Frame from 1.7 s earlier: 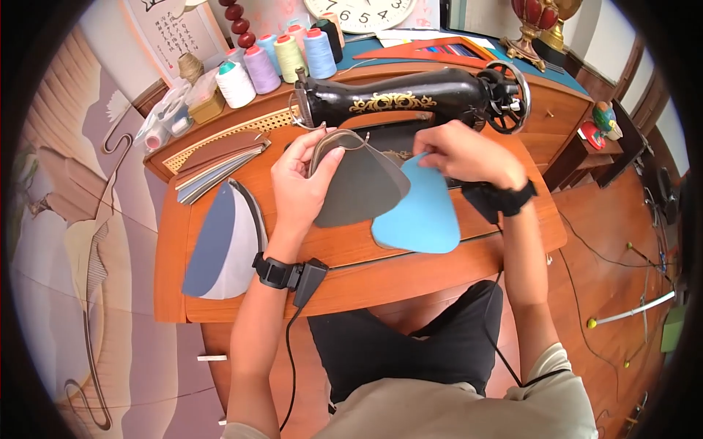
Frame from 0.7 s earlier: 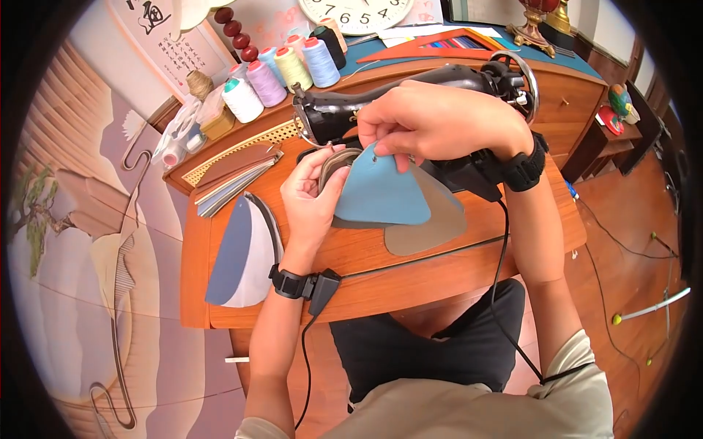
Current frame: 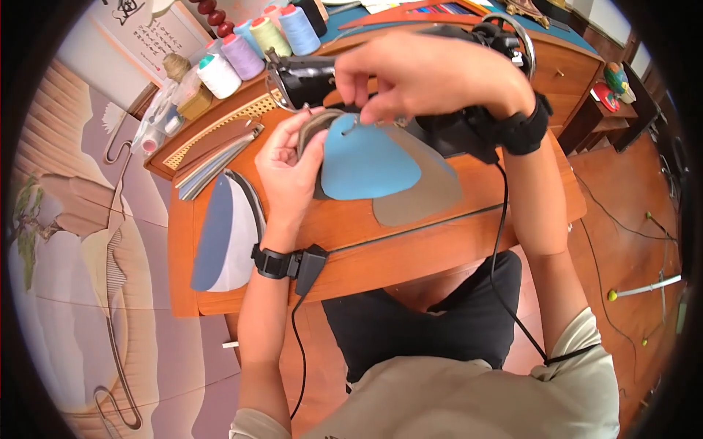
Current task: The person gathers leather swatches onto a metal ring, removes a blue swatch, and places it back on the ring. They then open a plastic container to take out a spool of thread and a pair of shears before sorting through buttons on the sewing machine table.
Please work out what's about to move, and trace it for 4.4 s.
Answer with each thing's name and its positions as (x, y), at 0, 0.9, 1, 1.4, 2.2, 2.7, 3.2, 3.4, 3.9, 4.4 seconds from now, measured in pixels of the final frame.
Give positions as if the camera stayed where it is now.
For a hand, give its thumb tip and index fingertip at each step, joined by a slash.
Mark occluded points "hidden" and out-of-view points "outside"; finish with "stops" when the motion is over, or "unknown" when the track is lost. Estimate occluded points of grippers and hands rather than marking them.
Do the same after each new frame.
bunch of leather swatches on a metal ring: (315, 134) (314, 135) (314, 129) (311, 141) (317, 137) (316, 135) (313, 136) (310, 134) (293, 130) (295, 133)
light blue leather swatch: (368, 165) (370, 166) (375, 167) (381, 175) (367, 170) (366, 167) (364, 167) (362, 164) (345, 155) (348, 157)
left hand: (323, 134)/(312, 109) (324, 136)/(313, 110) (319, 135)/(307, 108) (312, 132)/(300, 106) (316, 131)/(313, 104) (340, 139)/(320, 105) (334, 137)/(320, 109) (330, 135)/(316, 108) (310, 131)/(291, 107) (314, 133)/(296, 108)
right hand: (371, 114)/(367, 102) (360, 123)/(358, 116) (367, 114)/(365, 112) (374, 121)/(377, 125) (350, 116)/(369, 116) (347, 127)/(358, 120) (352, 122)/(359, 113) (380, 102)/(381, 96) (389, 116)/(370, 111) (398, 142)/(384, 125)

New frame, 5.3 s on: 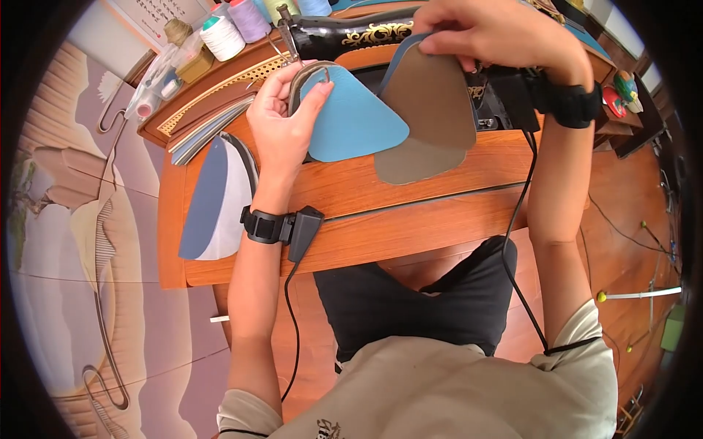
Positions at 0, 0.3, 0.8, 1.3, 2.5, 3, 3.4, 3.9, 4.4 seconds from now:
light blue leather swatch: (351, 121) (353, 120) (336, 118) (320, 139) (327, 147) (324, 149) stops
brown and dark blue leather swatch pair: (431, 101) (454, 58) (403, 108) (368, 119) stops
right hand: (436, 49)/(446, 57) (482, 4)/(474, 9) (396, 51)/(401, 54) (359, 66)/(355, 65) (362, 61)/(339, 62) (354, 68)/(348, 62) (350, 78)/(352, 71) (353, 72)/(356, 67) (356, 73)/(363, 66)

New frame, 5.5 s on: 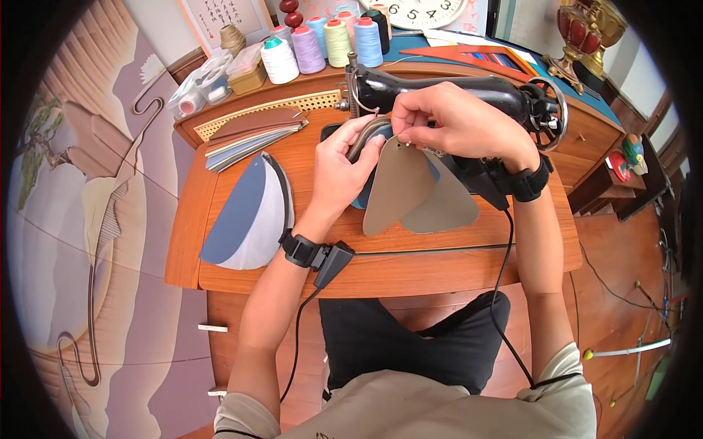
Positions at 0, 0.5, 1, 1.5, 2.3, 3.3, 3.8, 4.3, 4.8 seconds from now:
bunch of leather swatches on a metal ring: (366, 140) (365, 139) (365, 140) (374, 152) (379, 155) (380, 159) (377, 153) (371, 151) (347, 134)
brown and dark blue leather swatch pair: (395, 184) (393, 183) (393, 186) (396, 178) (398, 173) (398, 171) (385, 160) (378, 156) hidden
olive-grey leather swatch: (444, 203) (444, 203) (444, 203) (444, 203) (444, 203) (444, 203) (444, 203) (436, 205) (355, 175)
left hand: (380, 139)/(378, 118) (380, 136)/(378, 116) (378, 138)/(378, 116) (384, 142)/(381, 114) (380, 140)/(369, 110) (387, 143)/(380, 116) (361, 129)/(350, 105) stops
right hand: (411, 137)/(414, 135) (409, 153)/(407, 147) (407, 154)/(401, 154) (399, 142)/(396, 144) (402, 140)/(407, 142) (396, 135)/(405, 141) (430, 145)/(422, 143) (431, 166)/(426, 158) (408, 124)/(403, 123)

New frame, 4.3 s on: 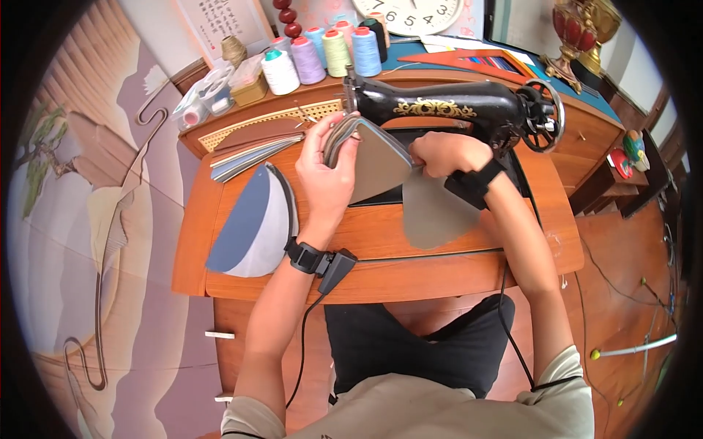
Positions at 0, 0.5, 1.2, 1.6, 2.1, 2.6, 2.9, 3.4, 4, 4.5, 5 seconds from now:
bunch of leather swatches on a metal ring: (370, 160) (347, 144) (351, 147) (353, 146) (347, 153) (349, 152) (350, 150) (368, 167) (370, 168) (369, 159) (332, 147)
olive-grey leather swatch: (436, 211) (323, 192) (340, 181) (369, 170) (396, 178) (402, 176) (406, 176) (410, 167) (410, 166) (376, 156) (218, 224)
left hand: (356, 135)/(341, 114) (356, 137)/(345, 111) (365, 144)/(354, 114) (362, 144)/(355, 116) (362, 147)/(357, 118) (368, 146)/(353, 115) (361, 147)/(357, 117) (367, 146)/(356, 116) (370, 145)/(352, 116) (361, 138)/(344, 110) (312, 127)/(292, 99)
right hand: (431, 172)/(426, 165) (404, 134)/(399, 132) (390, 136)/(382, 123) (387, 132)/(383, 117) (379, 153)/(374, 144) (375, 146)/(385, 146) (375, 144)/(385, 144) (376, 138)/(382, 138) (375, 140)/(382, 139) (374, 127)/(383, 130) (381, 165)/(384, 177)

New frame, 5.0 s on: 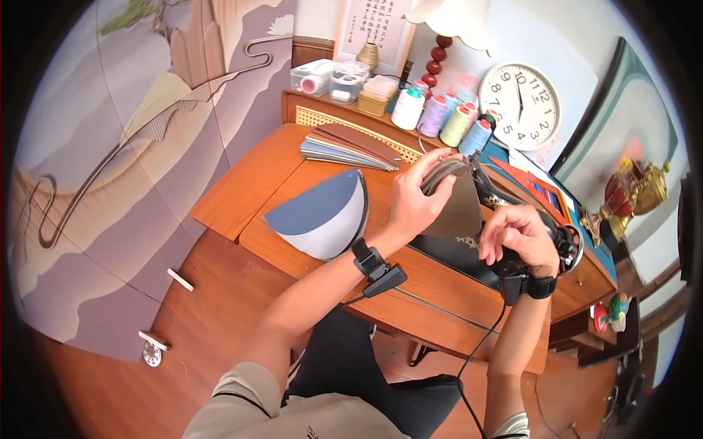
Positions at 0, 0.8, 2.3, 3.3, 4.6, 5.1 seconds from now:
bunch of leather swatches on a metal ring: (454, 200) (329, 118) (427, 210) (436, 220) stops
olive-grey leather swatch: (458, 210) (334, 125) (427, 219) (434, 230) (434, 229) (426, 233)
stack of half-moon leather swatches: (323, 215) (319, 213) (466, 309) (496, 305) stops
blue and grey half-moon swatch pair: (319, 212) (316, 209) (471, 307) (486, 257) (480, 259) (472, 259)
left hand: (450, 178)/(449, 151) (312, 66)/(302, 39) (434, 191)/(441, 168) (441, 202)/(455, 179) stops
right hand: (502, 232)/(486, 239) (325, 197)/(350, 190) (460, 263)/(458, 244) (483, 207)/(482, 200) (474, 204)/(473, 200) (467, 207)/(467, 201)

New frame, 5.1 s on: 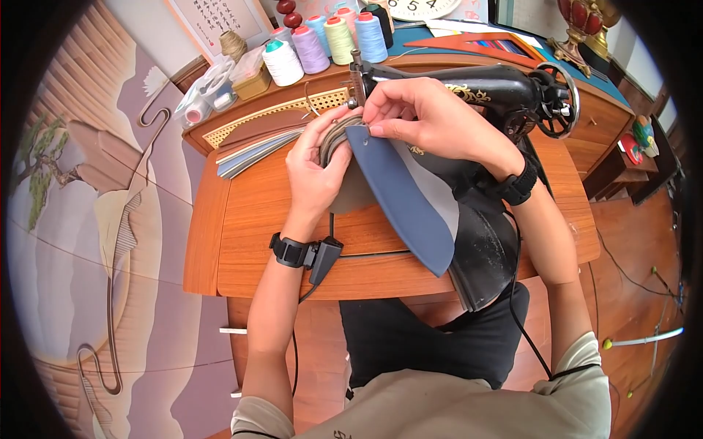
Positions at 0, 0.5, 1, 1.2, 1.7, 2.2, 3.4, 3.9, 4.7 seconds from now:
bunch of leather swatches on a metal ring: (349, 167) (314, 139) (315, 134) (317, 132) (319, 134) (336, 140) (337, 146) (338, 141) (336, 140)
blue and grey half-moon swatch pair: (410, 198) (366, 180) (355, 182) (355, 182) (358, 184) (347, 214) (338, 229) stops
glossy black half-moon swatch: (484, 244) (484, 244) (484, 244) (472, 236) (468, 229) (425, 183) (395, 183) (389, 176) (365, 181)
left hand: (351, 142)/(346, 108) (324, 126)/(313, 101) (326, 125)/(318, 101) (327, 127)/(318, 102) (331, 129)/(322, 104) (348, 141)/(344, 108) (351, 145)/(349, 110) (351, 144)/(346, 108) (346, 139)/(345, 108)
right hand: (375, 130)/(371, 121) (388, 152)/(391, 142) (425, 170)/(418, 155) (427, 178)/(420, 165) (411, 163)/(415, 153) (375, 116)/(381, 108) (376, 122)/(378, 120) (381, 100)/(389, 97) (379, 107)/(385, 106)

